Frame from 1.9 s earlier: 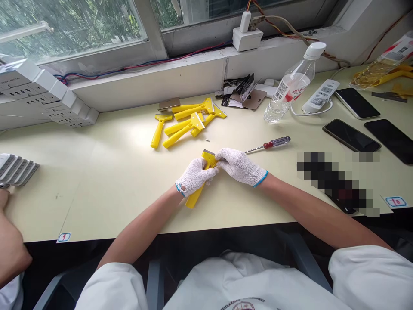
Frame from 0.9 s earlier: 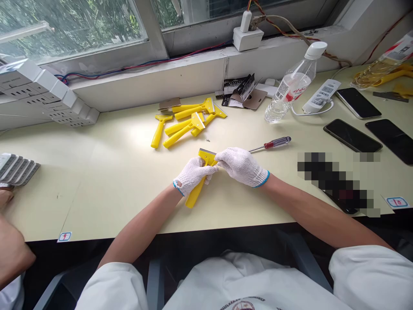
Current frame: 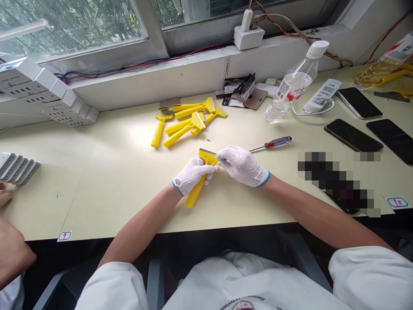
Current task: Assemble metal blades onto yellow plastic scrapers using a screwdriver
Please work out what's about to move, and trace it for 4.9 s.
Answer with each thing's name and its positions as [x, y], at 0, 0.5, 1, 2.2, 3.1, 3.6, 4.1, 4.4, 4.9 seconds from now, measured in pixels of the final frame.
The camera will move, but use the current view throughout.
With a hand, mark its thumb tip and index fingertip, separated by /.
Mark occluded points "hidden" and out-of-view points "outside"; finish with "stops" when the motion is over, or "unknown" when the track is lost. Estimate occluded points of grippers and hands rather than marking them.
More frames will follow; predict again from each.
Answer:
yellow plastic scraper with blade: [201, 176] [201, 176] [202, 176] [202, 176] [203, 176] [203, 176] [202, 175] [198, 171] [193, 165]
left hand: [220, 170]/[211, 177] [219, 170]/[211, 177] [220, 169]/[210, 177] [218, 171]/[211, 178] [221, 171]/[211, 179] [221, 170]/[211, 179] [221, 173]/[213, 177] [213, 166]/[209, 168] [207, 155]/[203, 153]
right hand: [221, 159]/[218, 160] [221, 159]/[218, 159] [222, 159]/[219, 160] [222, 162]/[220, 160] [224, 162]/[219, 161] [222, 163]/[219, 153] [221, 163]/[220, 152] [227, 151]/[225, 147] [225, 161]/[229, 160]

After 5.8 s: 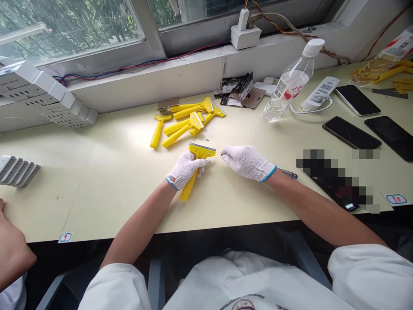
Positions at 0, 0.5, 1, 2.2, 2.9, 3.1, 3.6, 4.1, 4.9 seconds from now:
yellow plastic scraper with blade: [195, 169] [198, 173] [200, 174] [201, 162] [187, 160] [183, 156] [179, 152] [180, 149] [171, 144]
red-handled screwdriver: [267, 167] [264, 170] [262, 166] [230, 160] [275, 140] [265, 132] [239, 153] [251, 138] [220, 153]
left hand: [211, 162]/[202, 170] [217, 168]/[208, 171] [218, 169]/[212, 172] [205, 166]/[213, 157] [198, 151]/[197, 145] [193, 146]/[191, 140] [191, 149]/[192, 146] [189, 150]/[192, 155] [181, 145]/[183, 148]
right hand: [224, 156]/[223, 156] [220, 161]/[219, 161] [221, 162]/[223, 165] [219, 164]/[217, 161] [277, 128]/[271, 136] [254, 133]/[255, 137] [226, 151]/[220, 142] [242, 141]/[238, 148] [223, 157]/[221, 158]

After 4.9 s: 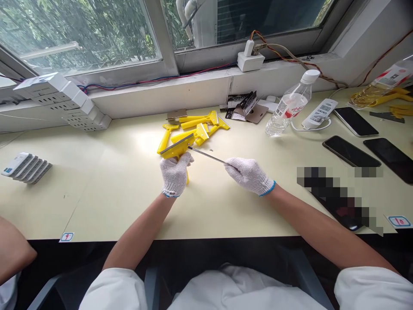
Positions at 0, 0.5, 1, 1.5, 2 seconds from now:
left hand: [188, 154]/[190, 157] [189, 154]/[190, 159] [187, 154]/[187, 149] [187, 151]/[186, 144] [188, 151]/[185, 142]
right hand: [227, 167]/[225, 168] [227, 167]/[225, 168] [227, 167]/[227, 169] [231, 166]/[235, 165] [228, 169]/[231, 166]

